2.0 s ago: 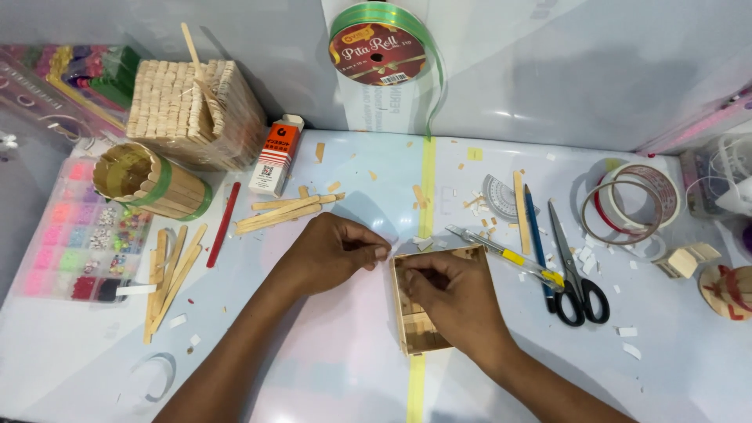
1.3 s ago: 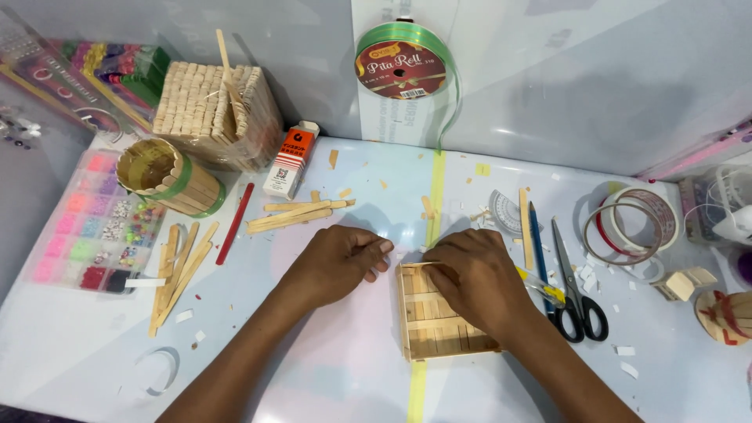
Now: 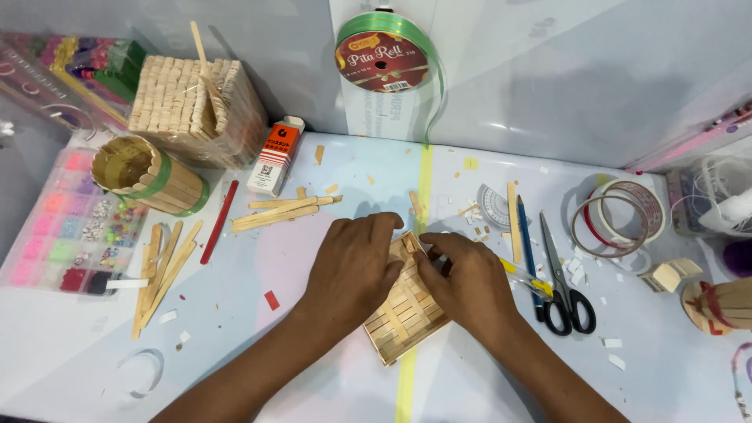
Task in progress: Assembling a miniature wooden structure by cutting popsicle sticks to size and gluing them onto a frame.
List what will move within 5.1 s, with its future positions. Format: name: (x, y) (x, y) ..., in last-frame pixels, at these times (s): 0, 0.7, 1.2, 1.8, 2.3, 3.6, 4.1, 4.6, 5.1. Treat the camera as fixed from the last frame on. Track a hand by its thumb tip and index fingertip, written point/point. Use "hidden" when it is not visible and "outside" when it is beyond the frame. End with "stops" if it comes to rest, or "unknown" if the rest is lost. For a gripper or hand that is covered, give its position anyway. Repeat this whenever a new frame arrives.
left hand: (390, 261)/(396, 223) (400, 267)/(412, 208) (404, 264)/(419, 211) (401, 261)/(420, 211) (404, 258)/(423, 211) (408, 244)/(413, 228) (403, 244)/(411, 245) stops
right hand: (418, 256)/(422, 241) (420, 266)/(420, 239) stops

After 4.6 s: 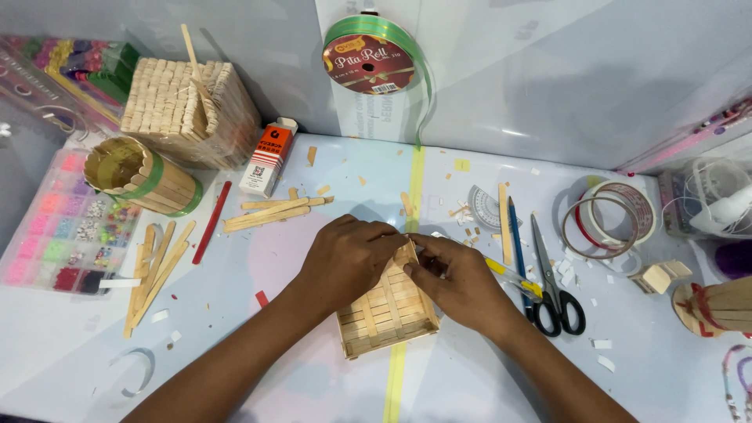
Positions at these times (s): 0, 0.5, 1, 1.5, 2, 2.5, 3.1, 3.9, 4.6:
left hand: (391, 242)/(402, 242) (392, 244)/(403, 244) (391, 242)/(401, 242) (390, 245)/(401, 245) (390, 245)/(405, 242) (384, 245)/(401, 226) (377, 249)/(396, 217) stops
right hand: (414, 268)/(410, 239) (411, 266)/(409, 238) (409, 264)/(409, 240) (410, 265)/(411, 241) (411, 263)/(412, 238) (407, 262)/(413, 236) (410, 258)/(413, 229) (414, 251)/(403, 238) (412, 251)/(402, 239)

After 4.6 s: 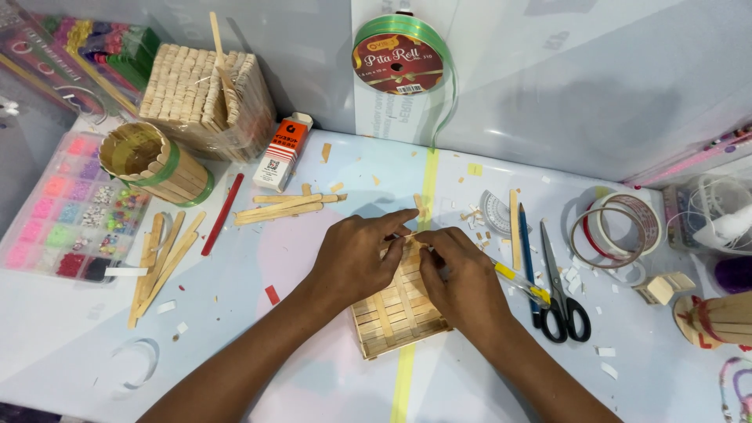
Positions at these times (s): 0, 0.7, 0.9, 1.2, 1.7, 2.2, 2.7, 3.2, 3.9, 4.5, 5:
left hand: (394, 243)/(411, 215) (400, 244)/(410, 241) (402, 241)/(410, 242) (408, 242)/(413, 244) (407, 241)/(412, 244) (408, 240)/(413, 243) (410, 242)/(414, 245) (408, 242)/(412, 247) (407, 252)/(422, 216) (407, 245)/(422, 217) (408, 244)/(424, 216)
right hand: (426, 253)/(416, 240) (423, 256)/(418, 240) (423, 257)/(417, 240) (425, 260)/(421, 240) (423, 260)/(421, 239) (425, 259)/(430, 233) stops

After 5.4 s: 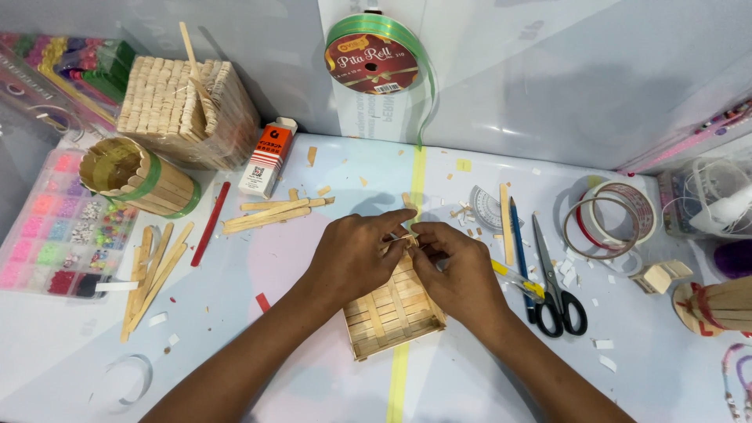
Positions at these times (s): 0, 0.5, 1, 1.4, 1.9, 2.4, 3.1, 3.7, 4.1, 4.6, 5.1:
left hand: (395, 245)/(409, 214) (396, 245)/(411, 213) (400, 245)/(413, 213) (399, 243)/(414, 209) (385, 252)/(404, 212) (392, 246)/(410, 215) (398, 243)/(417, 207) (392, 255)/(419, 207) (398, 251)/(418, 210) (399, 246)/(417, 202) (402, 246)/(420, 202)
right hand: (414, 251)/(413, 230) (413, 250)/(412, 229) (413, 251)/(412, 228) (415, 253)/(414, 230) (442, 241)/(425, 223) (428, 246)/(415, 224) (423, 249)/(414, 225) stops

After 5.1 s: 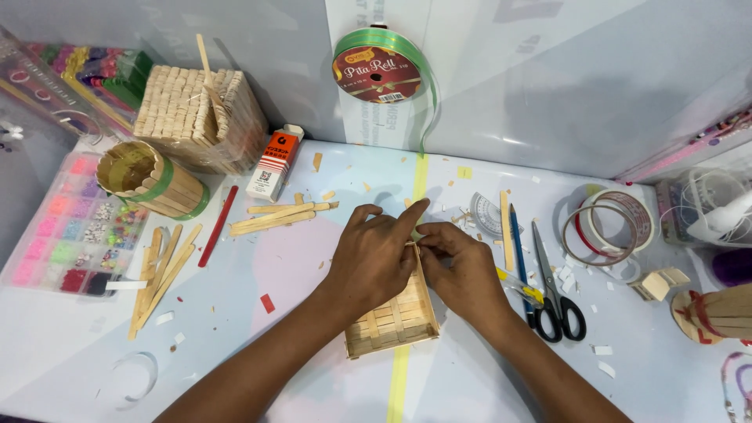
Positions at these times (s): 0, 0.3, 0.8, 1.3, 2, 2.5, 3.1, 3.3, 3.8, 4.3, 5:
square popsicle-stick tray: (388, 302) (388, 302) (388, 301) (391, 304) (424, 294) (440, 295) (442, 295) (442, 295) (444, 302) (445, 313) (427, 323)
left hand: (404, 249)/(422, 207) (404, 248)/(420, 204) (392, 255)/(412, 217) (376, 229)/(390, 227) (426, 292)/(431, 240) (437, 307)/(441, 253) (437, 302)/(440, 240) (437, 300)/(443, 250) (438, 291)/(440, 233) (436, 266)/(430, 259) (411, 257)/(402, 277)
right hand: (424, 254)/(416, 231) (423, 255)/(415, 233) (435, 242)/(428, 231) (418, 270)/(422, 268) (463, 271)/(464, 276) (468, 280)/(470, 281) (469, 275)/(473, 278) (468, 275)/(470, 278) (464, 273)/(468, 278) (455, 263)/(460, 262) (437, 265)/(437, 262)

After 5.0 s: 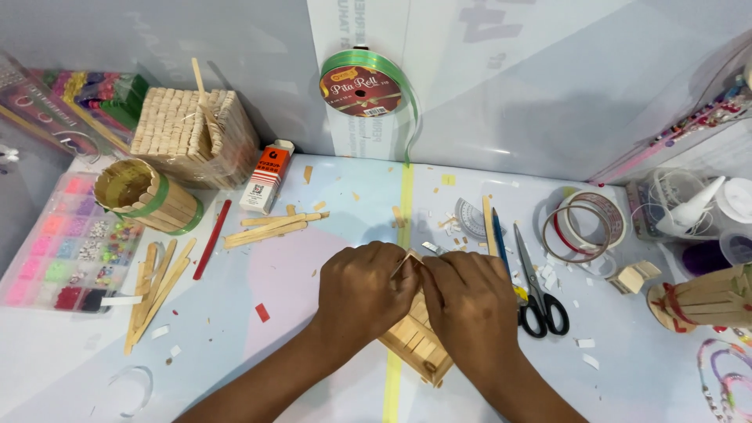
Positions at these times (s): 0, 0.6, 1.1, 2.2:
square popsicle-stick tray: (416, 320) (350, 317) (352, 316) (342, 302)
left hand: (399, 259)/(392, 278) (345, 255)/(349, 254) (345, 256)/(348, 255) (352, 242)/(362, 208)
right hand: (423, 265)/(424, 262) (465, 259)/(466, 247) (462, 262)/(456, 251) (447, 272)/(450, 270)

